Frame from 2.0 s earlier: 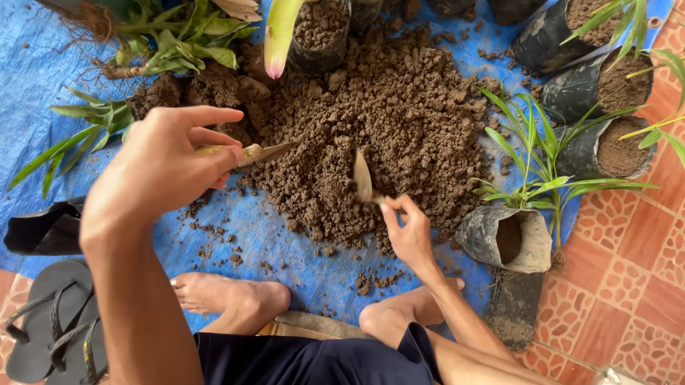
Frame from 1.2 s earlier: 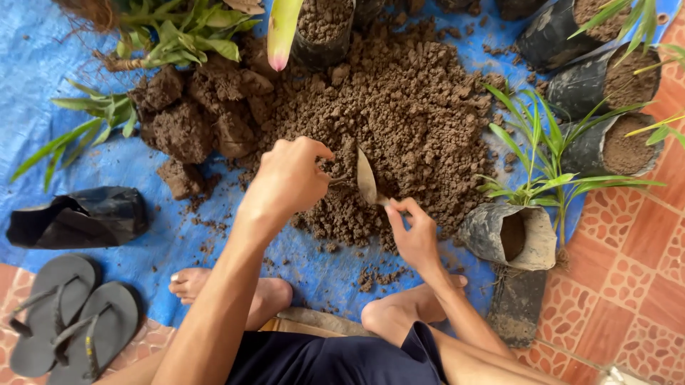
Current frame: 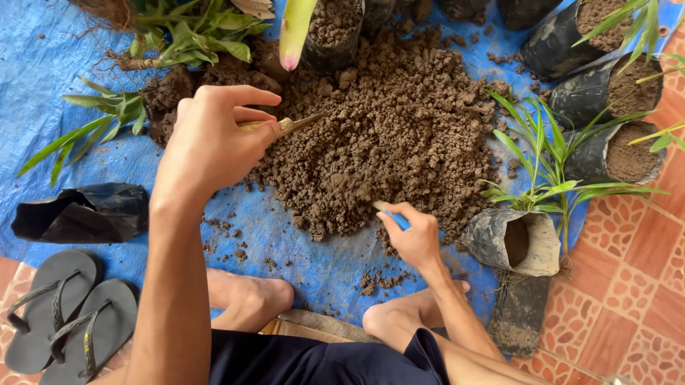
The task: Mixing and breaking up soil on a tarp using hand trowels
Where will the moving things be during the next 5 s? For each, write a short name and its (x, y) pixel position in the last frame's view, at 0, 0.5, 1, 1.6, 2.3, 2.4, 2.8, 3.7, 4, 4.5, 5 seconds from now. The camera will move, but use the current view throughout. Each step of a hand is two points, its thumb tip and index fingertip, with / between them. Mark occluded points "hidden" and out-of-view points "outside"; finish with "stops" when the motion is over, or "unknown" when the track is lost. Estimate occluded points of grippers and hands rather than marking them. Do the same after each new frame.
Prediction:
hand trowel with blue handle: (381, 206) (320, 273) (361, 196) (340, 207) (387, 224) (402, 214) (407, 202) (455, 243) (408, 228) (420, 193) (439, 205)
flat metal scraper with pale wooden handle: (287, 125) (275, 123) (258, 115) (255, 113) (262, 122) (263, 123) (269, 129) (259, 126) (262, 130) (263, 133) (267, 132)
left hand: (271, 131)/(274, 102) (257, 127)/(261, 99) (242, 124)/(245, 91) (231, 121)/(240, 90) (242, 131)/(250, 101) (245, 130)/(253, 102) (255, 137)/(256, 109) (237, 135)/(248, 106) (241, 141)/(250, 110) (239, 143)/(253, 113) (252, 138)/(254, 112)
right hand: (382, 215)/(382, 209) (353, 284)/(350, 282) (394, 222)/(392, 218) (348, 222)/(348, 213) (398, 239)/(399, 235) (405, 224)/(410, 217) (408, 213)/(411, 210) (483, 284)/(482, 260) (408, 248)/(416, 238) (420, 211)/(430, 200) (411, 226)/(413, 222)

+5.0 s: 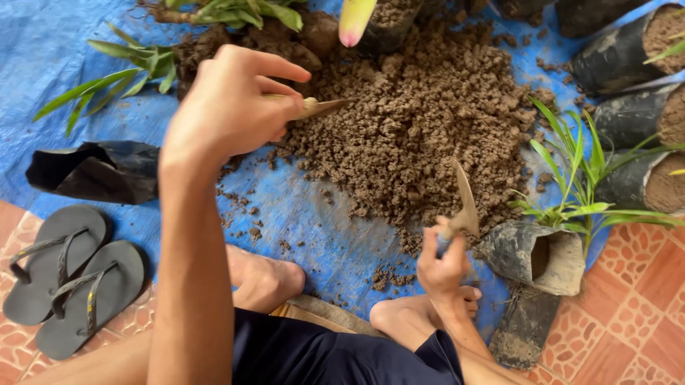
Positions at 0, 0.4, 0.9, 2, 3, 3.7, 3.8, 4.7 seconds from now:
hand trowel with blue handle: (463, 214) (444, 251) (417, 191) (436, 245) (351, 264) (342, 261) (336, 252) (356, 196)
flat metal scraper with pale wooden handle: (311, 107) (303, 105) (307, 132) (308, 154) (294, 149) (277, 124) (278, 122) (284, 127)
left hand: (296, 111)/(301, 83) (281, 107)/(291, 82) (289, 129)/(298, 103) (292, 149)/(305, 117) (270, 142)/(283, 117) (249, 126)/(263, 84) (249, 125)/(265, 83) (258, 128)/(269, 84)
right hand: (430, 229)/(433, 226) (460, 291)/(447, 286) (411, 199)/(407, 212) (448, 282)/(453, 269) (382, 286)/(378, 278) (373, 283)/(371, 269) (361, 279)/(357, 269) (385, 228)/(370, 229)

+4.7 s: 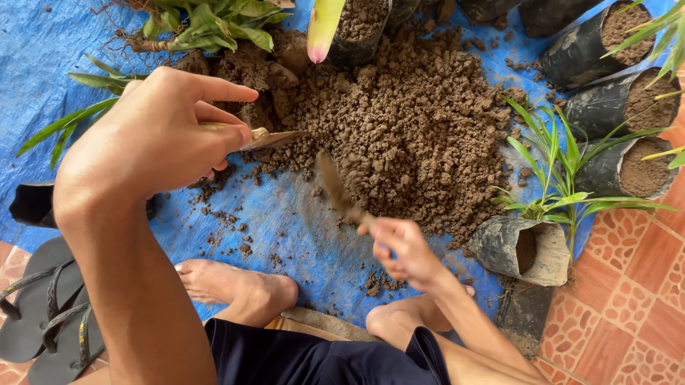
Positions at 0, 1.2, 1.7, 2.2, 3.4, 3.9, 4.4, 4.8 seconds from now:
hand trowel with blue handle: (342, 200) (425, 180) (509, 312) (388, 316) (423, 189) (415, 192) (414, 191) (410, 144)
flat metal scraper with pale wooden handle: (261, 138) (345, 101) (364, 108) (382, 114) (361, 103) (357, 95) stops
left hand: (234, 141)/(243, 98) (374, 91)/(358, 81) (415, 117)/(413, 125) (393, 103)/(376, 108) (375, 90)/(359, 85) unknown
right hand: (372, 229)/(359, 232) (435, 220)/(441, 201) (582, 370)/(568, 351) (412, 331)/(420, 335) (434, 221)/(441, 213) (417, 220)/(427, 210) (409, 216)/(412, 216) (416, 176)/(414, 193)

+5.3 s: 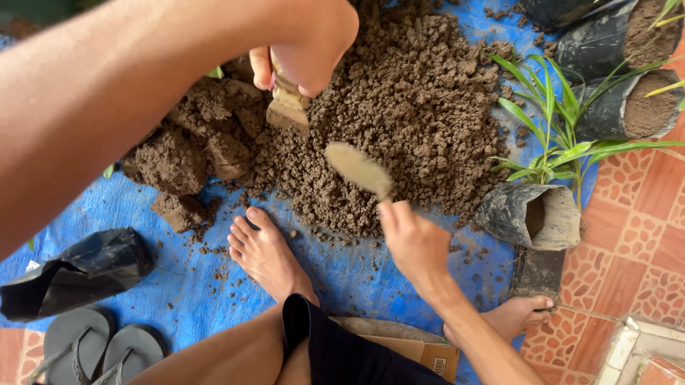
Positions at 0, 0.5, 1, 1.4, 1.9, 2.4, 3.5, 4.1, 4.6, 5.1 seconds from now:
hand trowel with blue handle: (368, 178) (382, 167) (396, 171) (409, 150) (416, 171) (414, 187) (411, 193) (405, 167) (387, 180) (403, 191)
flat metal scraper with pale wooden handle: (289, 106) (291, 113) (293, 118) (293, 114) (290, 119) (291, 125) (289, 133) (296, 117) stops
left hand: (297, 79)/(284, 84) (298, 86)/(277, 96) (301, 89)/(277, 98) (302, 86)/(282, 99) (298, 87)/(275, 102) (284, 82)/(257, 96) (291, 98)/(275, 114) (291, 80)/(267, 96) (305, 91)/(282, 102) (306, 95)/(286, 99)
right hand: (386, 210)/(393, 220) (396, 199)/(401, 213) (408, 196)/(417, 206) (422, 182)/(428, 192) (423, 205)/(428, 216) (417, 221)/(425, 230) (419, 223)/(425, 235) (401, 208)/(407, 213) (394, 217)/(399, 225) (388, 226)/(393, 228)

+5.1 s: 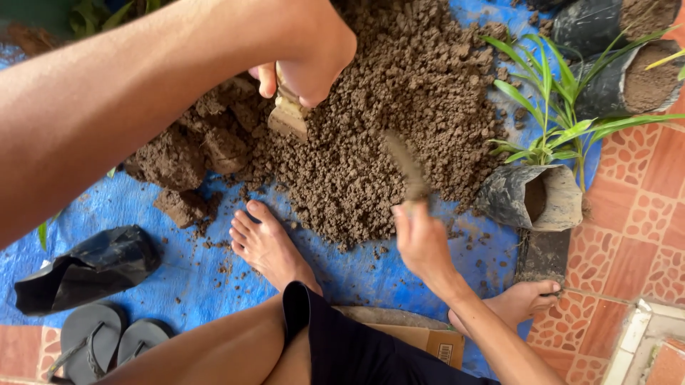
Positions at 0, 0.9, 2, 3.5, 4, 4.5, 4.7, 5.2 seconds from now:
hand trowel with blue handle: (410, 178) (429, 207) (366, 190) (389, 207) (429, 209) (386, 204) (439, 206) (384, 197)
flat metal scraper with pale wooden handle: (289, 112) (299, 112) (314, 127) (304, 133) (311, 127) (308, 132) (308, 133) (315, 138)
left hand: (301, 83)/(281, 89) (300, 82)/(286, 95) (316, 95)/(287, 107) (301, 105)/(286, 119) (317, 94)/(295, 113) (314, 98)/(298, 114) (311, 102)/(291, 118) (313, 114)/(295, 124)
right hand: (395, 214)/(401, 216) (435, 246)/(443, 261) (384, 220)/(393, 229) (390, 216)/(386, 229) (413, 234)/(414, 231) (394, 241)/(398, 252) (411, 237)/(412, 243) (394, 235)/(398, 244)

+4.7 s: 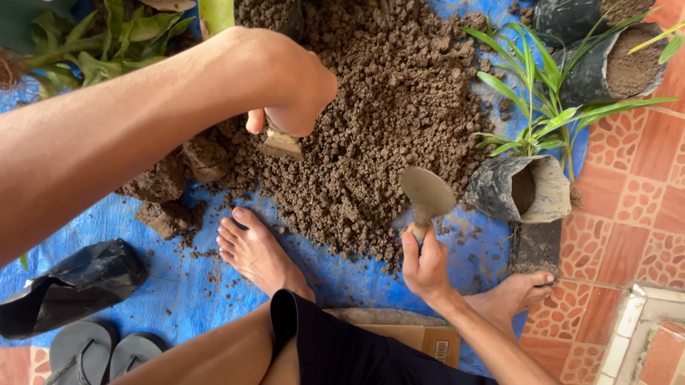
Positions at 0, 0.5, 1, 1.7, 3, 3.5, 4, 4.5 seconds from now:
hand trowel with blue handle: (426, 203) (372, 198) (422, 174) (401, 178) (421, 194) (411, 237) (382, 226) (396, 206)
flat metal scraper with pale wooden handle: (283, 141) (290, 146) (334, 174) hidden hidden hidden hidden hidden
left hand: (282, 110)/(264, 127) (285, 122)/(269, 132) (325, 159)/(319, 174) (349, 136)/(352, 126) (357, 186)/(362, 192) (335, 187)/(338, 184) (343, 201)/(356, 202) (337, 188)/(338, 199)
right hand: (401, 236)/(402, 243) (384, 236)/(389, 244) (409, 219)/(408, 221) (405, 216)/(405, 222) (411, 243)/(409, 245) (387, 269)/(388, 268) (379, 269)/(387, 276) (403, 257)/(405, 253)

